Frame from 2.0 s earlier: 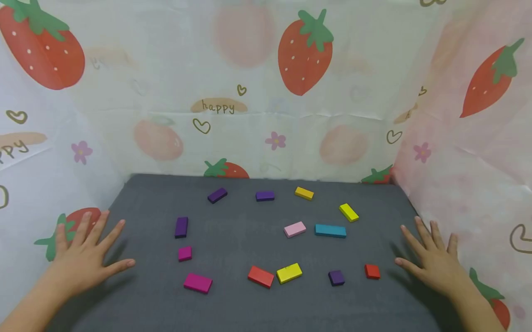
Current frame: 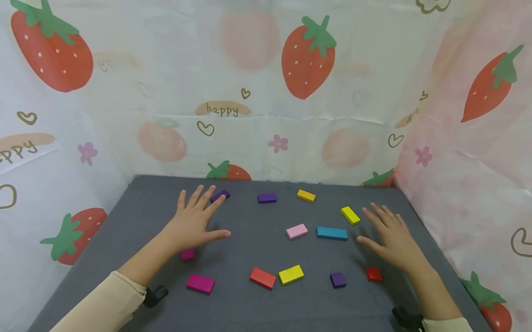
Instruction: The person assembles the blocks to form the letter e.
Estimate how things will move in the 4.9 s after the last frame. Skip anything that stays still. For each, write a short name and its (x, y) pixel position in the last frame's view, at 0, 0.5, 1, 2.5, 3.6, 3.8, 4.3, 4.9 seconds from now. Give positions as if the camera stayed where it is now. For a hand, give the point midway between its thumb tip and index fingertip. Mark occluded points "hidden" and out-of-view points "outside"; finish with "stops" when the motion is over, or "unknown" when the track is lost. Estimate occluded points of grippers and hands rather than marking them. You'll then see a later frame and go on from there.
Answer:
light pink block: (297, 231) (297, 231) (297, 231) (298, 230) (278, 223) stops
long blue block: (332, 233) (332, 233) (332, 233) (330, 233) (329, 232) (330, 233) (328, 229) (310, 223)
right hand: (350, 221) (340, 220) (329, 220) (317, 225) (318, 228) (318, 229) (316, 225) (300, 220)

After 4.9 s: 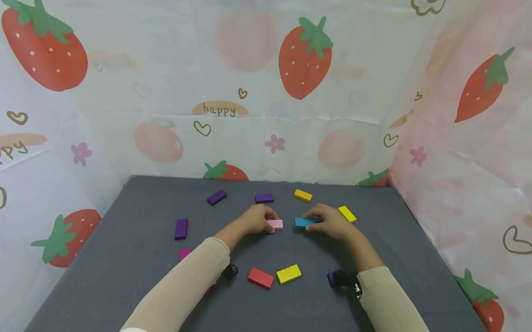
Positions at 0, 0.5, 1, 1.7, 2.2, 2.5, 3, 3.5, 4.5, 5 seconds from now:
long blue block: (308, 223) (297, 223) stops
right hand: (297, 219) (288, 219) (285, 220) (285, 219) (286, 219) (285, 219) (285, 219) (286, 218) (324, 196) (335, 201)

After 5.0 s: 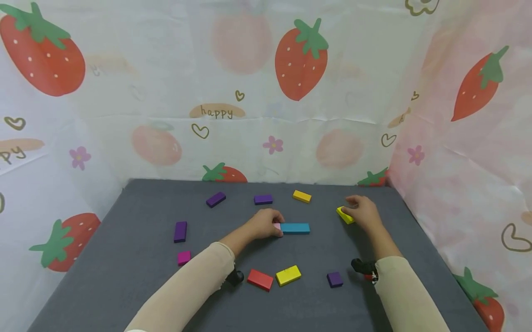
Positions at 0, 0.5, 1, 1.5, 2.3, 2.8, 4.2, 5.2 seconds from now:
bright yellow block: (345, 215) (344, 214) (344, 213) (340, 210) (320, 209) (311, 210) (304, 214) (305, 214)
right hand: (334, 201) (334, 206) (333, 208) (329, 204) (311, 204) (303, 205) (296, 209) (298, 209)

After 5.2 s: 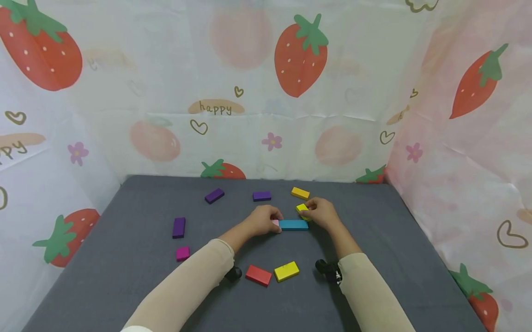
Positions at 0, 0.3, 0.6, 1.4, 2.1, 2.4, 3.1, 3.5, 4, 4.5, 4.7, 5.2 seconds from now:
orange-yellow block: (300, 193) (300, 193) (300, 193) (300, 193) (299, 192) (298, 192) (297, 194) (296, 193) (290, 195) (287, 199) stops
right hand: (297, 206) (298, 207) (298, 206) (300, 200) (293, 186) (291, 188) (290, 187) (287, 189) (281, 191) (278, 195) stops

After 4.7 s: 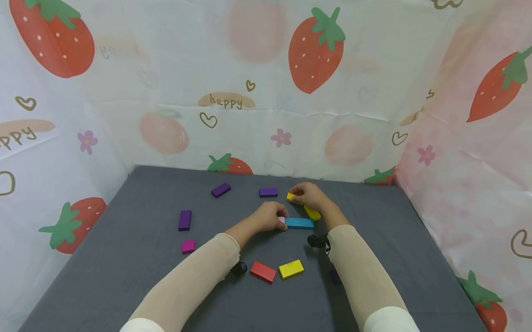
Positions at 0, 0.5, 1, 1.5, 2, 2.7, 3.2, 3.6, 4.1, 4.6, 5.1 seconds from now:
right hand: (284, 194) (284, 195) (284, 195) (284, 195) (284, 195) (284, 195) (286, 193) (290, 193) (296, 199) (302, 208) (301, 212)

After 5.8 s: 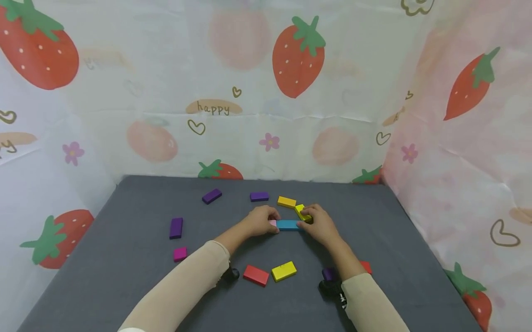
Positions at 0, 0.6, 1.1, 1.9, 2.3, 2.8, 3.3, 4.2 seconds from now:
left hand: (274, 221) (273, 212) (258, 193) (254, 193) (255, 193) (256, 195) (260, 198) (262, 198)

